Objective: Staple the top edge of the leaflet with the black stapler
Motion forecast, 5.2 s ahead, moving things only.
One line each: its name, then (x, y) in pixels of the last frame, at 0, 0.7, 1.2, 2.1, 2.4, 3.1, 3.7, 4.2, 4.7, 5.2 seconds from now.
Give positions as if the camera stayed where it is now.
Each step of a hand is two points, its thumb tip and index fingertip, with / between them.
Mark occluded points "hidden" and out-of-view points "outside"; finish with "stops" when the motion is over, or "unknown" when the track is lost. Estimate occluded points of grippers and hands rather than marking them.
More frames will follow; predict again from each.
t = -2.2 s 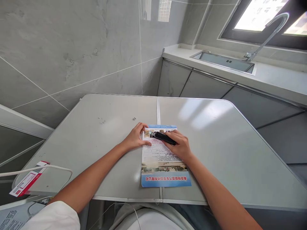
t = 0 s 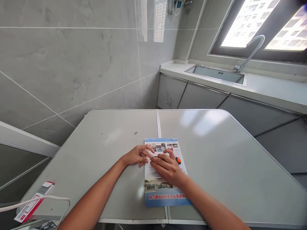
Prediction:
black stapler with orange button: (171, 158) (171, 158) (171, 158) (168, 160) (167, 159) (167, 159) (169, 165) (190, 142) (187, 145) (182, 145)
blue and white printed leaflet: (166, 171) (166, 171) (166, 171) (166, 171) (166, 171) (166, 171) (166, 171) (166, 167) (164, 175) (163, 178)
left hand: (148, 161)/(153, 153) (136, 136)/(140, 131) (134, 146)/(139, 144) (154, 158)/(155, 154) (155, 160)/(155, 153) (151, 161)/(153, 159) (160, 164)/(156, 163) (158, 162)/(160, 152) (158, 168)/(160, 157) (161, 172)/(166, 159)
right hand: (156, 163)/(151, 165) (184, 136)/(181, 137) (182, 138)/(177, 137) (165, 161)/(164, 156) (165, 161)/(164, 157) (165, 162)/(164, 157) (164, 168)/(164, 162) (188, 142)/(189, 140) (184, 148)/(181, 140) (182, 146)/(177, 139)

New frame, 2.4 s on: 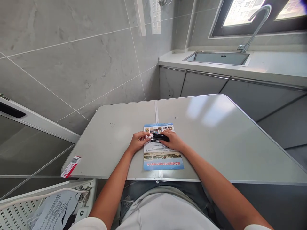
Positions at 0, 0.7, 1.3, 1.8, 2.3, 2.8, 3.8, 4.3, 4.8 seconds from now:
black stapler with orange button: (161, 137) (161, 138) (160, 140) (182, 124) (179, 127) (175, 127) stops
blue and white printed leaflet: (162, 147) (162, 147) (162, 147) (163, 147) (161, 152) (159, 154) stops
left hand: (151, 139)/(152, 134) (148, 140)/(150, 139) (154, 140)/(152, 140) (155, 142)/(157, 134) (155, 146)/(157, 138) (157, 149)/(161, 139) stops
right hand: (160, 140)/(159, 137) (160, 141)/(160, 138) (158, 144)/(158, 140) (180, 124)/(182, 124) (177, 129)/(175, 124) (175, 128)/(171, 123) stops

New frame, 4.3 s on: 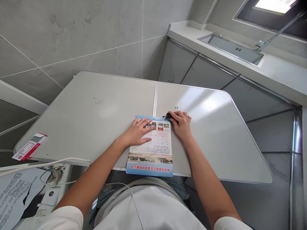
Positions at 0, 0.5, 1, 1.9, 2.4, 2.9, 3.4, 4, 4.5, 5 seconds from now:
black stapler with orange button: (171, 117) (171, 117) (170, 117) (175, 114) (171, 117) (166, 134) (130, 130) stops
blue and white printed leaflet: (152, 144) (152, 145) (152, 145) (151, 145) (152, 145) (162, 142) (173, 143) (164, 152) (135, 143) (125, 137)
left hand: (151, 138)/(155, 128) (151, 138)/(156, 129) (151, 138)/(155, 129) (149, 138)/(155, 128) (149, 135)/(153, 127) (138, 118)/(140, 119) (138, 117)/(139, 118) (137, 116)/(138, 117) (125, 111)/(126, 112) (117, 114)/(119, 112)
right hand: (172, 118)/(168, 113) (172, 118)/(168, 113) (172, 118)/(168, 113) (178, 116)/(178, 106) (172, 120)/(173, 116) (169, 138)/(168, 135) (186, 117)/(184, 114) (154, 124)/(154, 109) (129, 116)/(133, 105) (122, 111)/(124, 102)

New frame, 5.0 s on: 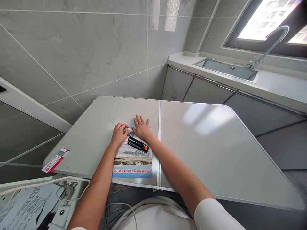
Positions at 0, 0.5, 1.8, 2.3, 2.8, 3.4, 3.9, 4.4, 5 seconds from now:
black stapler with orange button: (138, 144) (138, 144) (138, 144) (138, 144) (159, 140) (159, 141) (159, 141) (158, 138) (159, 136)
blue and white printed leaflet: (134, 152) (134, 152) (153, 150) (154, 150) (158, 150) stops
left hand: (127, 130)/(129, 128) (127, 130)/(130, 127) (140, 134)/(143, 132) (146, 143)/(150, 138) (151, 147)/(153, 137) (151, 143)/(151, 139) (151, 143)/(150, 139) (141, 129)/(147, 129) (142, 134)/(146, 131)
right hand: (132, 127)/(133, 119) (147, 131)/(149, 128) (167, 139)/(164, 134) (173, 138)/(171, 139) (161, 144)/(161, 141) (169, 140)/(164, 139) (164, 141)/(161, 135) (163, 143)/(156, 138) (164, 140)/(158, 135)

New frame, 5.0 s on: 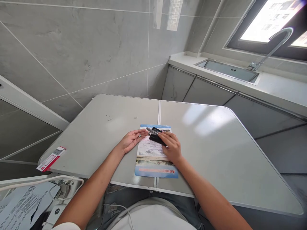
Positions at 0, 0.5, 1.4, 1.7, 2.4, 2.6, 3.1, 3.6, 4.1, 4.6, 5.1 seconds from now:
black stapler with orange button: (158, 137) (159, 143) (161, 144) (161, 144) (161, 144) (161, 144) (161, 144) (161, 144) (161, 144) (162, 141) (163, 138)
small strip of staples: hidden hidden hidden (180, 126) (187, 123) (186, 124) (185, 123) (183, 123) stops
left hand: (141, 134)/(145, 130) (143, 138)/(143, 135) (144, 153)/(150, 145) (138, 133)/(139, 136) (138, 123)/(139, 123) (135, 122)/(137, 118) (135, 123)/(139, 123) (136, 123)/(139, 120) (138, 121)/(141, 121) (150, 127)/(151, 127) (153, 136)/(155, 134)
right hand: (163, 140)/(157, 135) (160, 148)/(158, 141) (157, 154)/(149, 156) (181, 125)/(179, 126) (183, 122)/(183, 123) (184, 123)/(181, 123) (183, 123)/(180, 124) (177, 127)/(175, 124) (173, 132)/(171, 128) (161, 143)/(159, 137) (163, 141)/(162, 136)

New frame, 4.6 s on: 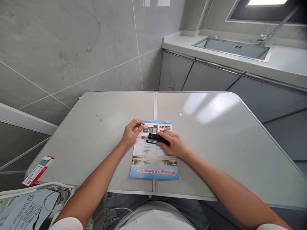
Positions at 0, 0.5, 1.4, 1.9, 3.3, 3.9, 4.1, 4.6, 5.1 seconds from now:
black stapler with orange button: (158, 139) (160, 135) (160, 136) (158, 144) (176, 124) (173, 124) stops
blue and white printed leaflet: (155, 149) (155, 149) (155, 149) (155, 149) (153, 158) stops
left hand: (144, 126)/(145, 125) (149, 135)/(150, 132) (147, 135)/(147, 135) (151, 141)/(151, 139) (149, 139)/(154, 131) stops
right hand: (158, 142)/(155, 135) (160, 139)/(158, 133) (160, 139)/(158, 134) (159, 146)/(154, 141) (176, 126)/(172, 120) (176, 126)/(168, 120) stops

